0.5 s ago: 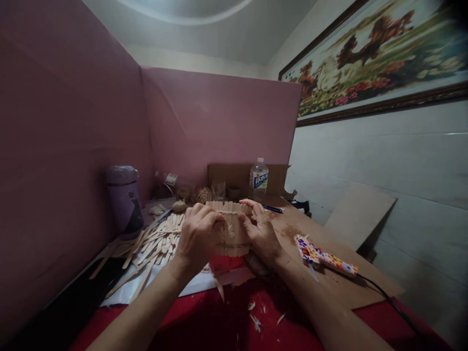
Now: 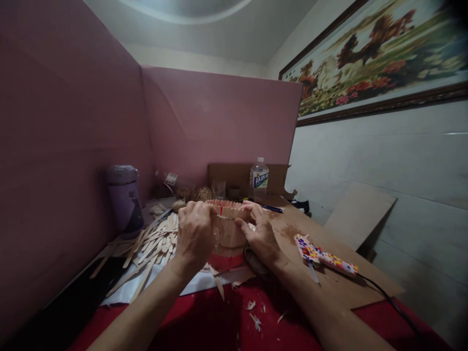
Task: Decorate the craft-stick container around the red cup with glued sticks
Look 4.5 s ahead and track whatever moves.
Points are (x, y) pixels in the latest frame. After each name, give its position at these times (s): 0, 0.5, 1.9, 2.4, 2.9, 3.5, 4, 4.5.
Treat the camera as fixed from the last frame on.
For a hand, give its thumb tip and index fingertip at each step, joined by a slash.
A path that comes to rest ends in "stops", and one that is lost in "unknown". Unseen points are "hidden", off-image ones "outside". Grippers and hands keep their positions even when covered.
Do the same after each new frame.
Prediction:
red cup covered with craft sticks: (227, 229) (224, 223) (220, 227) (220, 227) (221, 226) (221, 226) (211, 223) (208, 218)
left hand: (211, 213)/(213, 217) (193, 201)/(189, 216) (183, 210)/(188, 210) (201, 225)/(197, 199) (223, 243)/(221, 227) (213, 232)/(211, 233) (202, 222)/(205, 222) (201, 220)/(204, 223)
right hand: (239, 218)/(240, 211) (243, 216)/(245, 210) (253, 217)/(247, 215) (248, 218)/(243, 218) (249, 221)/(246, 227) (249, 225)/(244, 231) (234, 243)/(233, 247) (230, 270)/(230, 270)

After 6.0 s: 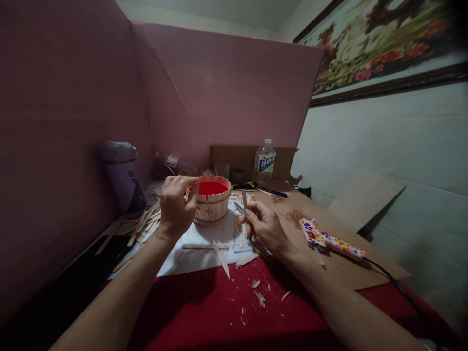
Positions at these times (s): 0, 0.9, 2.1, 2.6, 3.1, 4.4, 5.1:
wooden craft stick: (245, 207) (237, 219) (233, 219) (236, 223) (238, 225) (239, 216) (240, 217)
left hand: (195, 186)/(201, 184) (241, 209)/(233, 224) (242, 211)/(231, 224) (243, 209)/(233, 223) (238, 208)/(238, 218) (238, 208)/(231, 213) (238, 208)/(234, 213)
right hand: (245, 210)/(244, 215) (239, 219)/(240, 231) (244, 227)/(245, 238) (239, 231)/(245, 243) (239, 230)/(245, 246) (244, 218)/(251, 226) (246, 218)/(251, 229)

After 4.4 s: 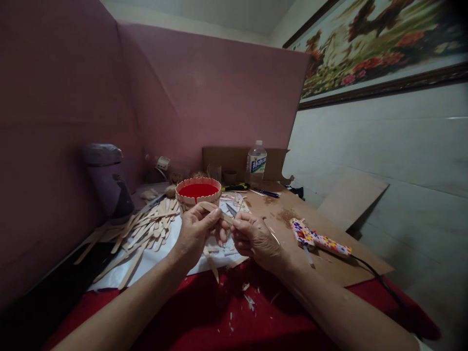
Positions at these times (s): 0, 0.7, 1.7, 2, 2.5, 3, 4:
wooden craft stick: (226, 218) (228, 219) (222, 206) (231, 210) (229, 217) (221, 215) (229, 224)
left hand: (225, 210)/(219, 215) (226, 210)/(222, 215) (222, 204)/(219, 209) (232, 223)/(231, 227) (227, 227)/(224, 236) (215, 222)/(215, 231) (224, 230)/(222, 240)
right hand: (231, 220)/(239, 228) (234, 220)/(239, 231) (234, 218)/(237, 229) (238, 221)/(237, 230) (237, 230)/(234, 237) (237, 228)/(237, 235) (236, 234)/(233, 240)

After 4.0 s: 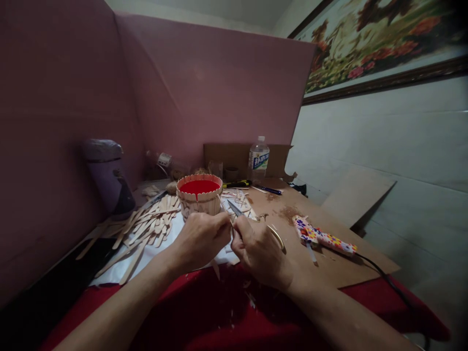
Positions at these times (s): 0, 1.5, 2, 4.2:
wooden craft stick: (230, 220) (229, 210) (221, 209) (232, 233)
left hand: (225, 227)/(223, 237) (229, 220)/(228, 224) (223, 200)/(226, 207) (228, 231)/(224, 242)
right hand: (238, 231)/(234, 236) (240, 225)/(237, 231) (243, 215)/(236, 219) (239, 192)/(243, 190)

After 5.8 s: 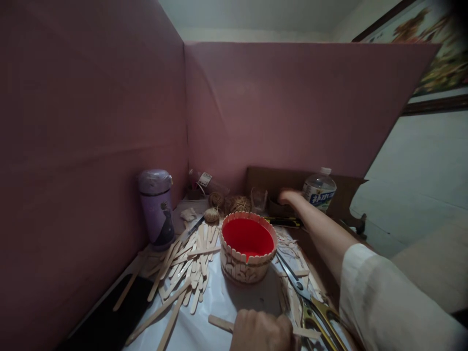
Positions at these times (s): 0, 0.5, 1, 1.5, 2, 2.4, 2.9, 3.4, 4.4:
wooden craft stick: (301, 332) (301, 331) (301, 330) (302, 330) (301, 331) (301, 331) (296, 319) (311, 350) outside
short wooden stick piece: hidden hidden hidden (279, 194) (283, 194) (287, 193) (300, 294) (316, 325) (300, 300)
gold-handled scissors: (306, 296) (306, 296) (306, 296) (306, 296) (306, 296) (306, 296) (306, 296) (306, 296) (313, 305)

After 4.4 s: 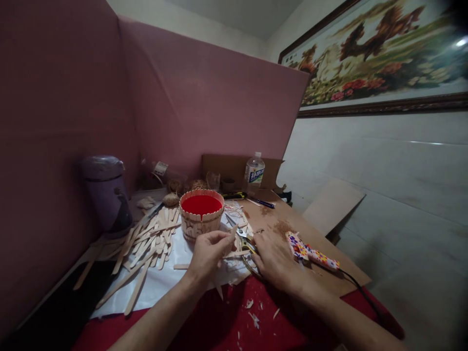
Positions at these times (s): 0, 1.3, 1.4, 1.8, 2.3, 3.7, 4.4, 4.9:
gold-handled scissors: (248, 241) (252, 258) (251, 260) (250, 263) stops
left hand: (239, 235)/(235, 244) (231, 228)/(225, 239) (231, 228)/(224, 240) (236, 229)/(227, 243) (235, 231)/(228, 244) (234, 235)/(238, 247) (241, 234)/(235, 247) (239, 234)/(232, 248)
right hand: (256, 250)/(254, 247) (261, 275)/(245, 261) (262, 281)/(243, 262) (261, 285)/(240, 267) (270, 284)/(240, 268) (261, 294)/(243, 268) (265, 291)/(244, 270) (265, 294)/(243, 271)

